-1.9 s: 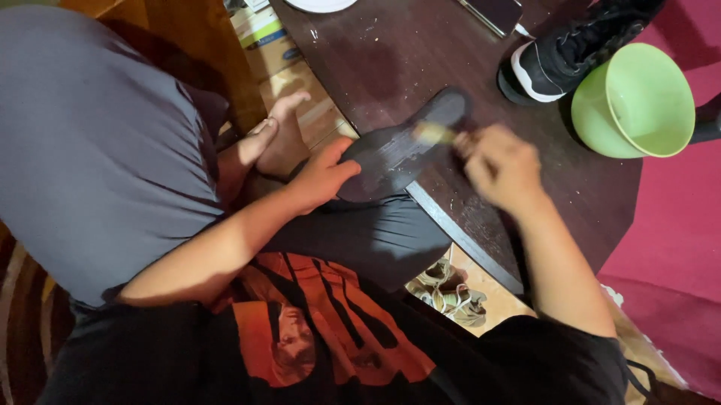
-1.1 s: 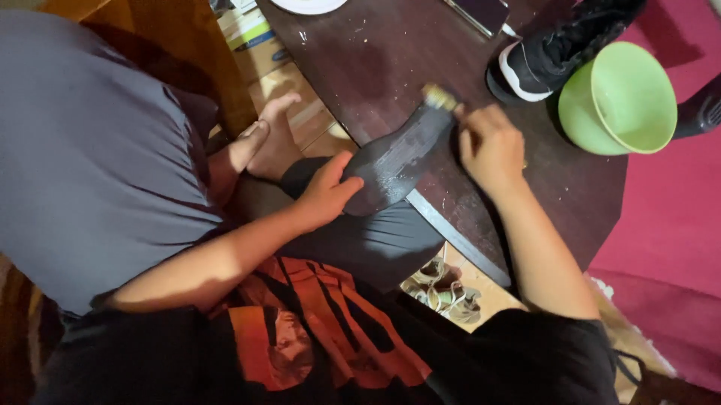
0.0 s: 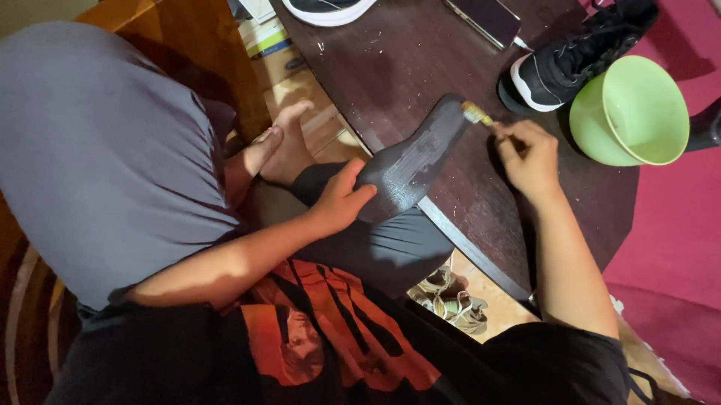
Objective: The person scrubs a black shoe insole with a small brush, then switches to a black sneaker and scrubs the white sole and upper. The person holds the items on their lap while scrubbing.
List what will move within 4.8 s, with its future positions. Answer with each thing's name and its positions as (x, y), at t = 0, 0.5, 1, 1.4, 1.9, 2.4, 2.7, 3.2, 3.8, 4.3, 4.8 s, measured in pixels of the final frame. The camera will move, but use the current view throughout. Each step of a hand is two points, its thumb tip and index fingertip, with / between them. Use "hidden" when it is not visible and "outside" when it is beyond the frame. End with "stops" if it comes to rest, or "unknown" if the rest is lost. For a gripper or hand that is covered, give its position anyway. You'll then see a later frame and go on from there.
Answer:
black shoe insole: (413, 160) (413, 159) (413, 161) (413, 158) (410, 155) (449, 106) (426, 124) (424, 130) (425, 133) (425, 138) (404, 141)
yellow toothbrush: (496, 127) (462, 153) (474, 137) (438, 166) (439, 188) (558, 174) (522, 135) (483, 131) (477, 118) (481, 119) (454, 195)
left hand: (373, 187)/(365, 183) (374, 188)/(366, 181) (375, 188)/(368, 182) (374, 188)/(367, 183) (370, 182)/(368, 171) (397, 155)/(397, 152) (394, 127)/(392, 131) (383, 115)/(395, 98) (387, 135)/(404, 68) (398, 126)/(388, 79) (387, 122)/(424, 61)
right hand: (501, 137)/(497, 136) (465, 162)/(458, 161) (476, 149)/(471, 152) (441, 180)/(437, 179) (440, 196)/(432, 200) (532, 153)/(537, 145) (502, 133)/(512, 124) (461, 142)/(471, 119) (450, 129)/(475, 126) (448, 127)/(478, 122) (442, 195)/(458, 151)

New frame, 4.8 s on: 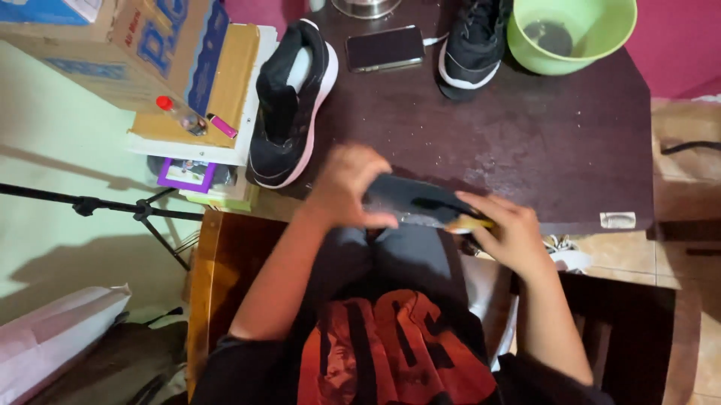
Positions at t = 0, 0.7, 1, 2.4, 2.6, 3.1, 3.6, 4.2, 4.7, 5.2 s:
black shoe insole: (415, 201) (393, 154) (299, 117) (284, 209) stops
yellow toothbrush: (479, 224) (435, 149) (333, 121) (495, 173) (438, 151) (473, 180) (622, 18) (641, 70) (514, 215) (483, 256)
black sneaker with white sole: (290, 104) (68, 119) (95, 180) (469, 187) (419, 164) (396, 165) (385, 170) (383, 167) (370, 117) (426, 170)
left hand: (398, 226)/(387, 170) (17, 113)/(18, 100) (40, 185)/(10, 159) (338, 188)/(332, 160) (406, 256)/(380, 167) (372, 236)/(365, 181) (361, 200)/(358, 158) (374, 241)/(364, 171) (341, 206)/(334, 179) (421, 301)/(392, 273)
right hand: (471, 226)/(457, 196) (413, 167)/(417, 147) (321, 137)/(330, 126) (477, 186)/(482, 178) (416, 157)/(418, 166) (453, 186)/(453, 172) (633, 32)/(632, 34) (646, 88)/(640, 85) (519, 240)/(519, 213) (493, 270)/(488, 257)

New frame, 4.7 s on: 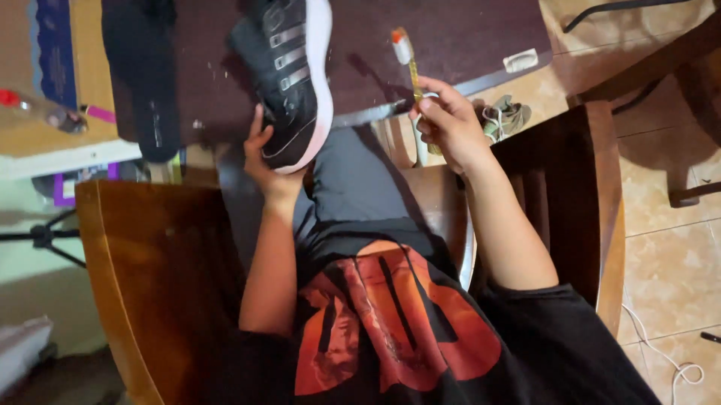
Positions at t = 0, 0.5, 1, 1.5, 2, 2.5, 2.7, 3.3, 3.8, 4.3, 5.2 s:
yellow toothbrush: (413, 79) (400, 130) (379, 161) (384, 148) (387, 143) (375, 159) (390, 120) (383, 149) (390, 166) (384, 176) (367, 200)
black sneaker with white sole: (287, 70) (348, 116) (338, 125) (330, 139) (341, 136) (339, 140) (340, 145) (339, 150) (340, 152) (332, 162) (332, 158)
left hand: (263, 134)/(252, 113) (351, 184)/(315, 163) (344, 193)/(312, 168) (332, 192)/(302, 180) (345, 198)/(313, 184) (348, 205)/(321, 193) (347, 209)/(322, 202) (346, 208)/(319, 204) (356, 214)/(334, 207) (354, 220)/(328, 209) (361, 219)/(332, 209)
right hand: (424, 101)/(419, 77) (414, 142)/(404, 128) (397, 165)/(383, 157) (404, 147)/(385, 143) (390, 145)/(389, 148) (379, 148)/(386, 148) (385, 127)/(402, 130) (379, 145)/(395, 145) (378, 182)/(398, 170) (367, 191)/(385, 174) (360, 214)/(377, 188)

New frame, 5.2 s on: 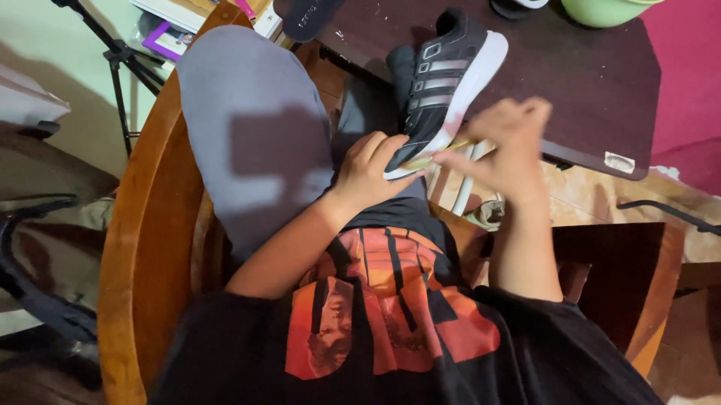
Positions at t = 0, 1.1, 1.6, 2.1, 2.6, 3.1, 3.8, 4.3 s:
yellow toothbrush: (451, 149) (490, 126) (470, 137) (455, 152) (460, 148) (468, 144) (477, 129) (482, 130)
right hand: (438, 156)/(465, 145) (467, 135)/(496, 129) (444, 147)/(474, 140) (436, 155)/(465, 149) (454, 144)/(478, 142) (463, 129)/(482, 137) (480, 128)/(490, 137) (492, 135)/(493, 140)

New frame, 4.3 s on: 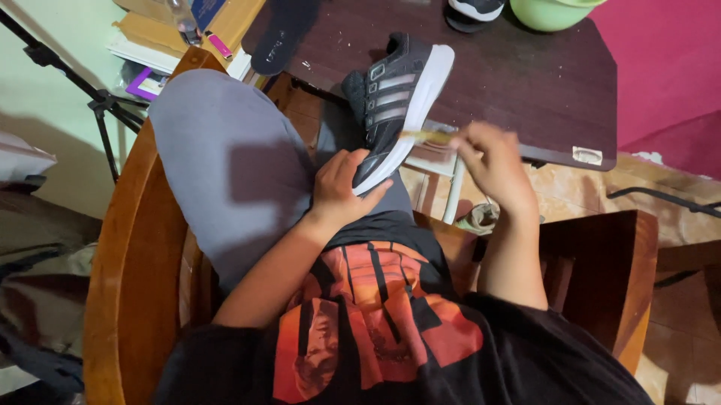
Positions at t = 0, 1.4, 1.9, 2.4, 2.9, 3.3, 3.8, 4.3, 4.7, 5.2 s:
yellow toothbrush: (444, 138) (459, 114) (399, 149) (412, 142) (412, 149) (399, 161) (459, 128) (453, 137) (464, 107) (476, 100)
black sneaker with white sole: (400, 107) (401, 107) (413, 93) (418, 91) (421, 95) (404, 99) (404, 112) (407, 113) stops
left hand: (389, 178)/(368, 153) (390, 179)/(370, 156) (384, 172)/(381, 140) (380, 245)/(386, 192) (374, 211)/(359, 159) (383, 176)/(370, 134) (372, 186)/(373, 152) stops
right hand: (453, 141)/(455, 146) (467, 124)/(459, 118) (378, 177)/(395, 141) (379, 173)/(405, 133) (380, 176)/(407, 137) (395, 172)/(398, 142) (478, 135)/(458, 122) (476, 136)/(457, 120) (481, 134)/(462, 114) (491, 121)/(461, 109)

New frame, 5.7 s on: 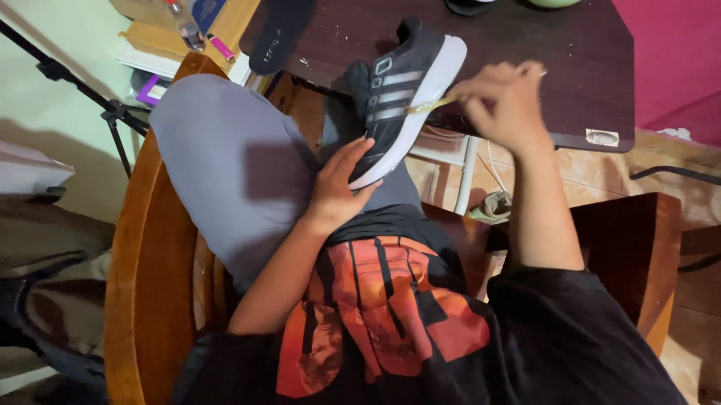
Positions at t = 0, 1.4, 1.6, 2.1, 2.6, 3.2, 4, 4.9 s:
yellow toothbrush: (453, 99) (411, 158) (409, 157) (400, 157) (420, 139) (414, 139) (419, 153) (443, 141)
black sneaker with white sole: (406, 97) (399, 98) (398, 97) (398, 96) (387, 92) stops
left hand: (376, 178)/(369, 142) (382, 178)/(366, 140) (382, 178)/(366, 140) (382, 176)/(363, 137) (377, 172)/(352, 133) (377, 169)/(348, 133) (382, 169)/(357, 135) (381, 170)/(354, 132)
right hand: (472, 86)/(454, 92) (421, 155)/(421, 155) (411, 159)/(409, 157) (407, 154)/(405, 155) (449, 151)/(434, 141) (435, 163)/(417, 149) (434, 159)/(424, 158) (456, 147)/(443, 142)

